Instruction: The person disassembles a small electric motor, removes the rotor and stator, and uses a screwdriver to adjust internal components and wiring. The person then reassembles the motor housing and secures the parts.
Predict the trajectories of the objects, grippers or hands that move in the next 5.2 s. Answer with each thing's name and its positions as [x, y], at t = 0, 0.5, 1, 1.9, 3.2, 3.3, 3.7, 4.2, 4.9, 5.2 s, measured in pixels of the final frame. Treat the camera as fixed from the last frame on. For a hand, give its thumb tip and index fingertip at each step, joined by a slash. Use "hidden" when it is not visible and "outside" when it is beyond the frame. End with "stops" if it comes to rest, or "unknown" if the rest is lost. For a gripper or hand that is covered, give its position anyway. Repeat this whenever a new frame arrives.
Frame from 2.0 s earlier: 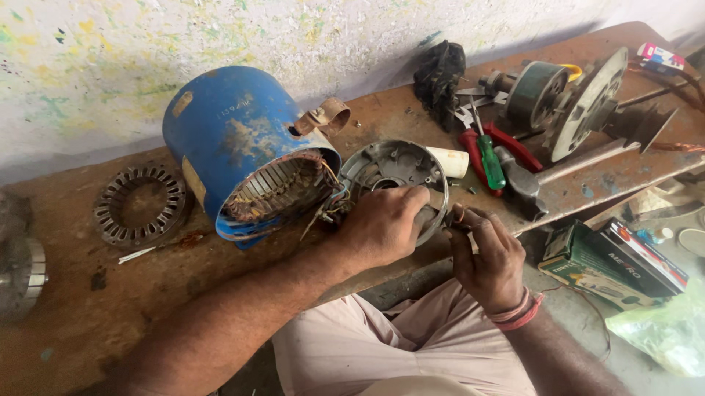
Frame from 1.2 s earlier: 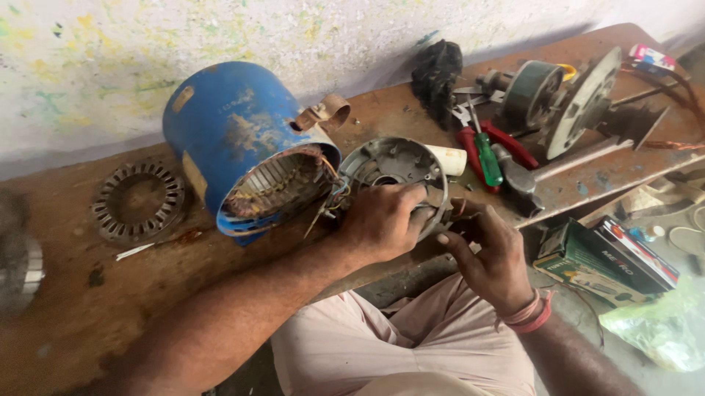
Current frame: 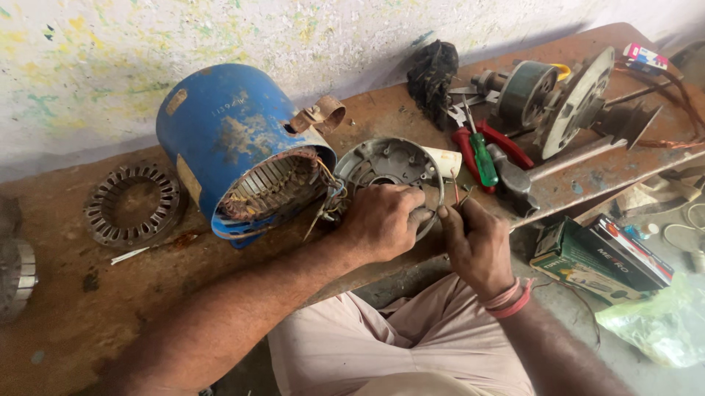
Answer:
short black power cable: [456, 209] [454, 216] [450, 214] [447, 214] [446, 219] [443, 217] [441, 215] [429, 216] [397, 177] [395, 170]
left hand: [429, 215]/[417, 213] [429, 214]/[414, 209] [424, 215]/[415, 211] [420, 208]/[410, 206] [418, 238]/[416, 227] [419, 231]/[413, 223] [431, 227]/[416, 217] [421, 229]/[407, 220] [389, 194]/[387, 188] [395, 192]/[371, 165]
right hand: [442, 210]/[453, 224] [440, 232]/[452, 212] [439, 220]/[442, 219] [438, 225]/[448, 217] [435, 223]/[444, 213] [435, 224]/[446, 213] [438, 221]/[443, 211] [433, 221]/[437, 209] [421, 166]/[391, 139] [408, 161]/[393, 141]

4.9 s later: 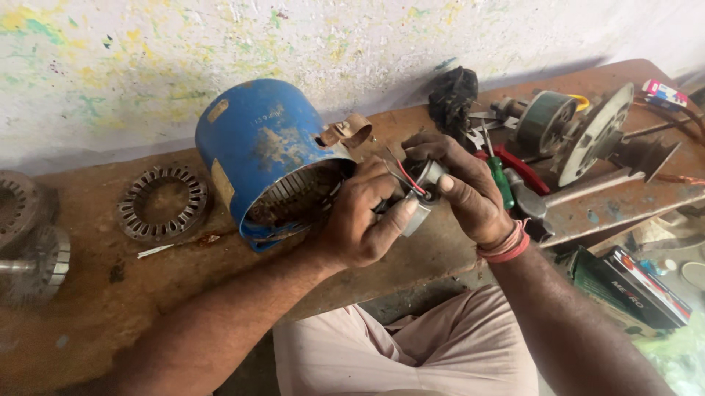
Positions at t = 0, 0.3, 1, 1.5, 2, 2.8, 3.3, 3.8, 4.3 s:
round grey metal motor end cover: [410, 198] [407, 193] [408, 189] [405, 183] [398, 183] stops
red-handled pliers: [510, 161] [510, 161] [510, 161] [487, 160] [476, 160] [489, 185] [495, 161] [508, 210] [488, 219]
short black power cable: [420, 191] [418, 185] [416, 174] [406, 167] stops
left hand: [413, 207]/[410, 201] [418, 205]/[398, 179] [421, 204]/[411, 184] [413, 197]/[401, 173] [410, 195]/[397, 166] stops
right hand: [445, 182]/[415, 156] [431, 177]/[417, 158] [421, 167]/[415, 159] [463, 153]/[467, 135] [480, 159]/[505, 147] [476, 142]/[486, 131] [499, 105]/[513, 102] [493, 161]/[482, 150] [465, 218]/[461, 189]

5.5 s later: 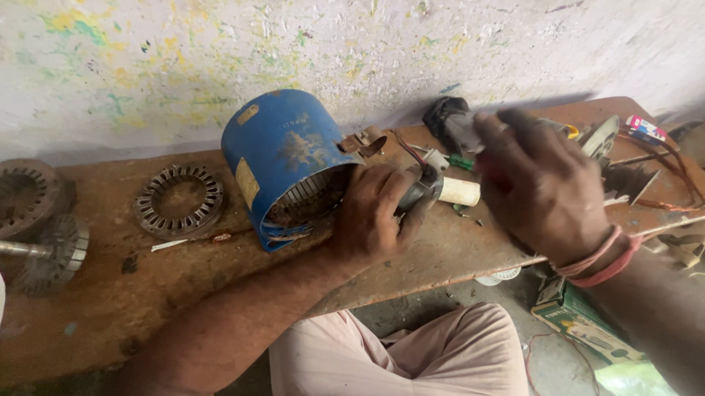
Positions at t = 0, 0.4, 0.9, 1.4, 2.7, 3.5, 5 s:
red-handled pliers: [487, 160] [465, 176] [466, 199] [475, 192] [488, 162] [489, 166] [496, 173]
short black power cable: [425, 168] [425, 169] [424, 162] [423, 163] [429, 167] [430, 169] [440, 172]
left hand: [429, 203]/[415, 179] [429, 209]/[418, 174] [426, 203]/[416, 160] [426, 201]/[415, 163] [429, 206]/[432, 183] [429, 214]/[432, 192] [440, 221]/[425, 201]
right hand: [477, 166]/[457, 148] [474, 173]/[450, 146] [475, 216]/[449, 168] [476, 209]/[461, 164] [476, 174]/[465, 136] [472, 187]/[457, 164] [497, 174]/[500, 162]

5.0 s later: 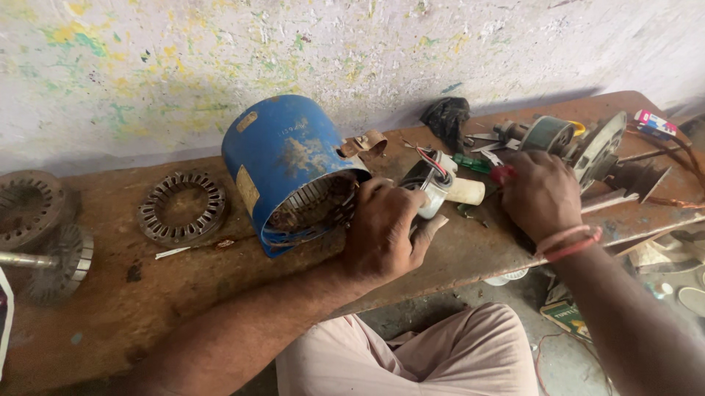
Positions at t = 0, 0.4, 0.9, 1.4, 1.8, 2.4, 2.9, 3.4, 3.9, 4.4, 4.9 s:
round grey metal motor end cover: [426, 187] [433, 202] [423, 203] [421, 211] [415, 209] [406, 208] [410, 216] stops
short black power cable: [441, 173] [441, 208] [451, 215] [451, 230] [448, 228] [462, 248] [458, 244] [461, 244] [463, 240] [454, 234] [452, 233]
dark terminal board with wires: hidden [361, 219] [361, 219] [361, 219] [361, 219] [361, 219] [361, 219] [361, 219] [361, 219] [361, 219] [383, 211]
left hand: [441, 222]/[426, 202] [448, 253]/[449, 233] [444, 229]/[431, 213] [436, 238]/[434, 220] [429, 227]/[423, 227] [436, 252]/[434, 236] [413, 234]/[409, 238] [422, 227]/[414, 231] [422, 231]/[421, 224] [373, 245]/[352, 214] [407, 205]/[385, 205]
right hand: [501, 172]/[503, 159] [454, 257]/[471, 170] [450, 233]/[462, 191] [447, 269]/[473, 203] [439, 264]/[462, 201] [434, 265]/[451, 205] [433, 267]/[452, 205] [432, 263]/[448, 201] stops

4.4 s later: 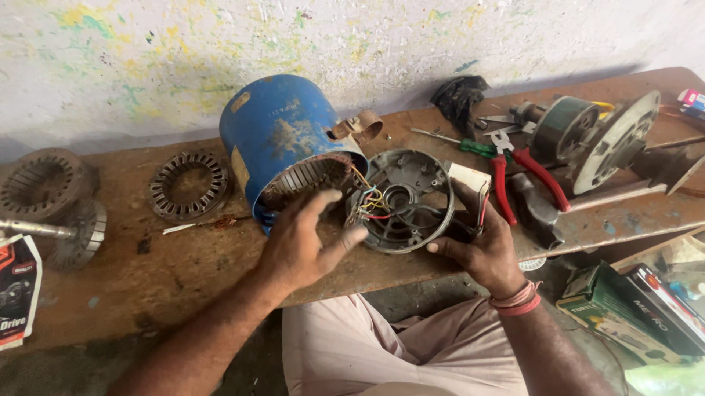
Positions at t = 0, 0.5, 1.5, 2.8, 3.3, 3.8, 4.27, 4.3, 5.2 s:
round grey metal motor end cover: [404, 200] [405, 200] [399, 195] [392, 193] [391, 188] [397, 186] [401, 186] stops
short black power cable: [453, 222] [451, 222] [455, 218] [466, 208] [470, 192] [472, 193] [476, 197] [476, 196] [482, 204]
dark terminal board with wires: [361, 206] [370, 198] [353, 196] [353, 196] [353, 196] [366, 191] [370, 175] [370, 174] [389, 138]
left hand: [362, 231]/[342, 199] [397, 192]/[374, 191] [409, 245]/[402, 242] [408, 247]/[399, 226] [410, 245]/[395, 225] [392, 220]/[371, 176] [412, 210]/[389, 137] [412, 209]/[390, 136] [393, 200]/[393, 140]
right hand: [430, 245]/[451, 181] [428, 246]/[450, 182] [463, 213]/[465, 208] [444, 213]/[451, 195] [458, 196]/[457, 185] [424, 222]/[448, 181] [425, 219]/[444, 183] [424, 220]/[444, 183] [424, 227]/[450, 182]

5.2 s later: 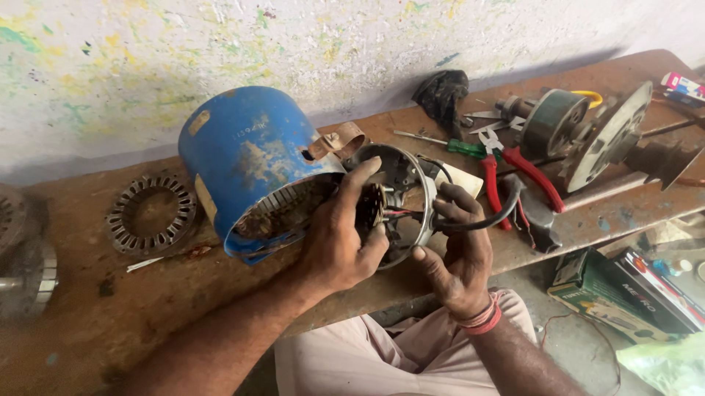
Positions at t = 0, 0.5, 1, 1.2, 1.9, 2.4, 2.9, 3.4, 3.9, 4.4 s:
round grey metal motor end cover: [391, 205] [387, 207] [398, 207] [396, 207] [395, 209] [394, 211] [394, 206] [395, 210] [422, 242] [438, 240]
short black power cable: [476, 225] [474, 238] [486, 240] [485, 240] [477, 233] [477, 235] [481, 234] [486, 218] [411, 131] [379, 144]
dark terminal board with wires: [371, 207] [386, 191] [401, 202] [400, 202] [384, 209] [395, 216] [389, 229] [371, 250] [348, 248] [362, 247]
left hand: [378, 226]/[375, 161] [377, 216]/[380, 175] [397, 226]/[387, 170] [399, 224]/[385, 170] [398, 211]/[381, 177] [410, 220]/[390, 165] [400, 227]/[381, 177] [399, 227]/[376, 177] [388, 222]/[370, 167] [385, 216]/[376, 169]
right hand: [415, 254]/[440, 201] [420, 249]/[454, 185] [435, 234]/[466, 176] [427, 243]/[468, 192] [411, 261]/[440, 189] [407, 269]/[443, 186] [415, 251]/[465, 205] [402, 249]/[441, 200] [445, 190]/[426, 171] [440, 177]/[416, 170]

